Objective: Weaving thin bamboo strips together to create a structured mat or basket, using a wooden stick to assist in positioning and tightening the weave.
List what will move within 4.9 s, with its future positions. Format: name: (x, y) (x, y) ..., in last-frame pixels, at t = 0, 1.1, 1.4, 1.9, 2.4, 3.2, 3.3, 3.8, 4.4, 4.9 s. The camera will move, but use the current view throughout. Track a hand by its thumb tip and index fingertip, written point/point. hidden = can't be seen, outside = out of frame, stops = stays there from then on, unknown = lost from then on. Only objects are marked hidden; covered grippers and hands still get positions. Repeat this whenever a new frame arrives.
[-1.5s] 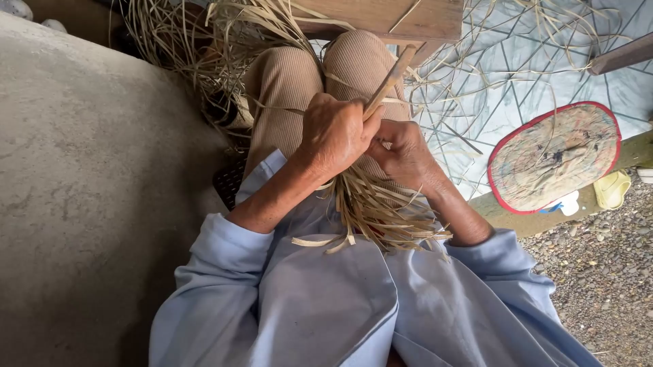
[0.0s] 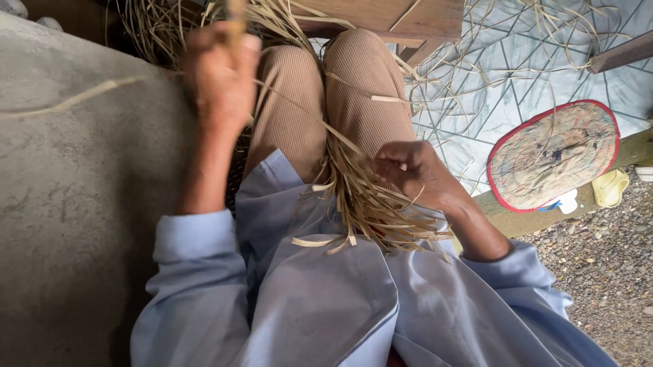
flat wooden stick: (236, 46) (351, 101) (296, 65) (334, 139) (198, 50) (291, 67) (328, 84) (289, 54) (352, 162) (198, 52)
thin bamboo strip: (265, 87) (279, 107) (312, 117) (300, 91) (262, 86) (289, 108) (259, 95) (304, 112) (314, 102) (334, 112)
left hand: (252, 38)/(241, 36) (370, 96)/(348, 116) (287, 57)/(304, 15) (338, 123)/(335, 123) (196, 16)/(202, 44) (306, 65)/(293, 87) (346, 84)/(326, 105) (281, 60)/(280, 12) (381, 158)/(372, 142) (192, 14)/(210, 31)
right hand: (370, 164)/(379, 180) (342, 143)/(343, 143) (370, 162)/(368, 168) (368, 136)/(367, 145) (376, 172)/(374, 178) (416, 146)/(409, 143) (388, 146)/(387, 126) (388, 170)/(373, 177) (370, 136)/(365, 145) (389, 163)/(392, 179)

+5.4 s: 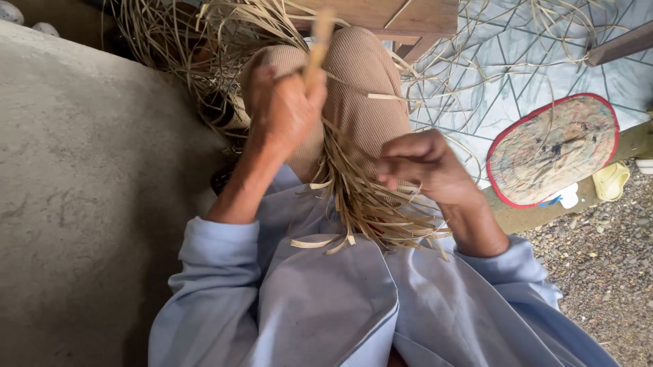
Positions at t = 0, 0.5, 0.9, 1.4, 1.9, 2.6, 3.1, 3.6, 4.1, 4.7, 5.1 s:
flat wooden stick: (309, 82) (312, 106) (302, 101) (317, 115) (103, 77) (158, 65) (299, 112) (88, 64) (305, 111) (200, 68) (350, 115)
thin bamboo strip: (337, 136) (275, 43) (313, 40) (271, 56) (238, 49) (271, 71) (202, 55) (234, 54) (315, 83) (268, 69) (254, 109)
left hand: (332, 75)/(314, 97) (348, 106)/(346, 96) (344, 97)/(340, 98) (361, 113)/(351, 118) (35, 4)/(68, 1) (193, 36)/(194, 59) (341, 108)/(336, 99) (30, 11)/(40, 24) (345, 114)/(340, 102) (224, 59)/(223, 69) (372, 111)/(338, 138)
right hand: (382, 169)/(375, 171) (385, 113)/(375, 110) (377, 114)/(369, 123) (368, 121)/(359, 129) (428, 113)/(419, 120) (397, 109)/(393, 115) (351, 118)/(336, 123) (415, 109)/(411, 114) (362, 122)/(357, 130) (385, 125)/(380, 139) (356, 154)/(367, 175)

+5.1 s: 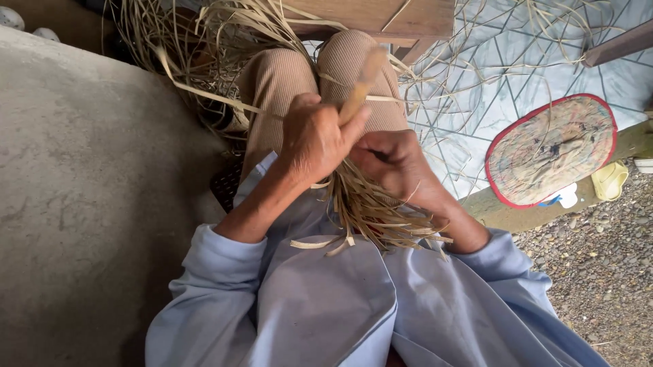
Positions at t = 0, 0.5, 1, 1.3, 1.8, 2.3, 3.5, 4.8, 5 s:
flat wooden stick: (345, 114) (172, 44) (278, 63) (315, 87) (302, 124) (304, 137) (291, 110) (207, 100) (213, 100)
thin bamboo strip: (250, 109) (215, 66) hidden hidden hidden hidden hidden hidden hidden
thin bamboo strip: hidden hidden hidden hidden hidden (350, 27) (336, 14) (289, 110) (293, 107)
left hand: (367, 110)/(334, 138) (187, 22)/(183, 55) (307, 65)/(305, 70) (329, 88)/(324, 76) (320, 126)/(315, 124) (322, 131)/(321, 131) (292, 111)/(303, 99) (242, 79)/(245, 83) (246, 78)/(249, 82)
right hand: (351, 153)/(363, 174) (529, 151)/(527, 160) (337, 138)/(332, 147) (341, 156)/(343, 160) (376, 95)/(382, 77) (400, 58)/(402, 61) (392, 82)/(387, 77) (396, 153)/(390, 158) (404, 153)/(401, 155)

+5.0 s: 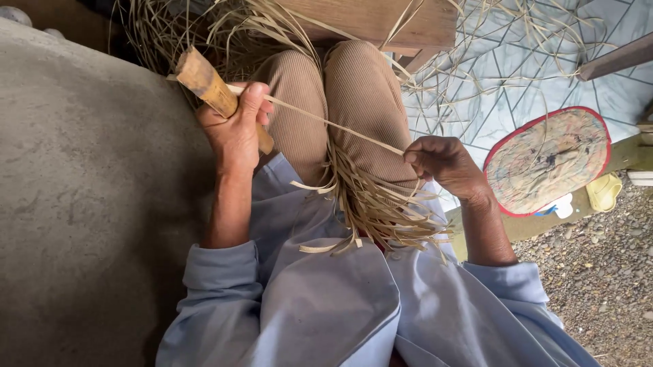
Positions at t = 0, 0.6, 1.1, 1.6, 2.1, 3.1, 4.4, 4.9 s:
flat wooden stick: (225, 102) (264, 88) (339, 90) (225, 46) (332, 139) (343, 119) (344, 135) (218, 64)
thin bamboo strip: (301, 111) (324, 90) (264, 96) (292, 111) (267, 75) (284, 101) (286, 104) (310, 115)
left hand: (257, 82)/(260, 86) (291, 87)/(284, 95) (350, 79)/(336, 107) (237, 29)/(223, 53) (364, 122)/(352, 117) (361, 111)/(358, 108) (363, 104)/(364, 98) (228, 37)/(223, 61)
right hand: (407, 159)/(404, 161) (369, 131)/(370, 145) (347, 130)/(352, 150) (402, 182)/(399, 194) (358, 122)/(362, 129) (352, 149)/(358, 167) (373, 133)/(374, 142) (421, 173)/(413, 171)

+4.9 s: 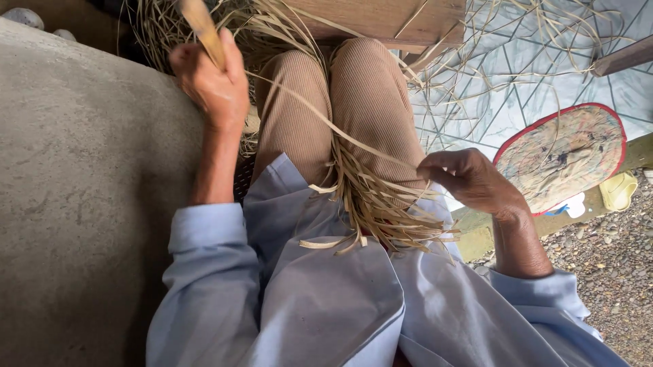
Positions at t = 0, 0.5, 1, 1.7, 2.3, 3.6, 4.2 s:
flat wooden stick: (218, 59) (322, 131) (212, 53) (314, 121) (320, 131) (320, 139) (320, 140)
thin bamboo strip: (311, 110) (344, 128) (344, 135) (352, 132) (356, 154) stops
left hand: (228, 32)/(224, 56) (344, 104)/(342, 101) (234, 24)/(240, 49) (349, 125)/(339, 131) (356, 155)/(355, 147) stops
right hand: (424, 169)/(416, 166) (346, 130)/(342, 136) (367, 145)/(364, 154) (355, 141)/(350, 132) (362, 155)/(360, 157) (361, 157)/(365, 159) (358, 158)/(365, 161)

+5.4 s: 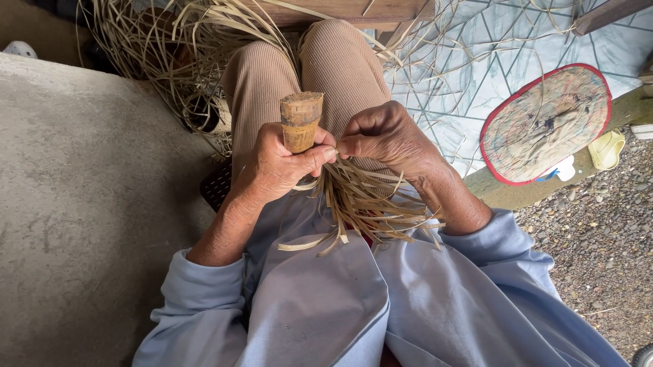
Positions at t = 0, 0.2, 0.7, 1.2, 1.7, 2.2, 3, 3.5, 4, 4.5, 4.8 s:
flat wooden stick: (300, 141) (298, 137) (295, 132) (298, 130) (299, 130) (301, 126) (303, 132) (301, 129) (300, 127) (302, 128) (294, 114)
thin bamboo strip: (336, 153) (336, 151) (336, 148) (338, 148) (339, 150) (339, 145) (342, 145) (339, 144) (335, 142) (339, 141) (331, 129)
left hand: (334, 151)/(334, 145) (334, 151)/(335, 144) (336, 148)/(335, 143) (338, 147)/(337, 140) (339, 149)/(339, 142) (338, 146)/(339, 140) (341, 145)/(342, 141) (342, 144)/(340, 138) (338, 144)/(337, 138) (341, 145)/(338, 140) (332, 135)/(331, 132)
right hand: (335, 151)/(340, 153) (335, 150)/(341, 153) (335, 147)/(341, 150) (336, 144)/(343, 146) (334, 149)/(341, 148) (336, 143)/(342, 143) (342, 142)/(344, 141) (336, 142)/(339, 141) (332, 141)/(335, 142) (332, 141)/(335, 140) (339, 127)/(343, 103)

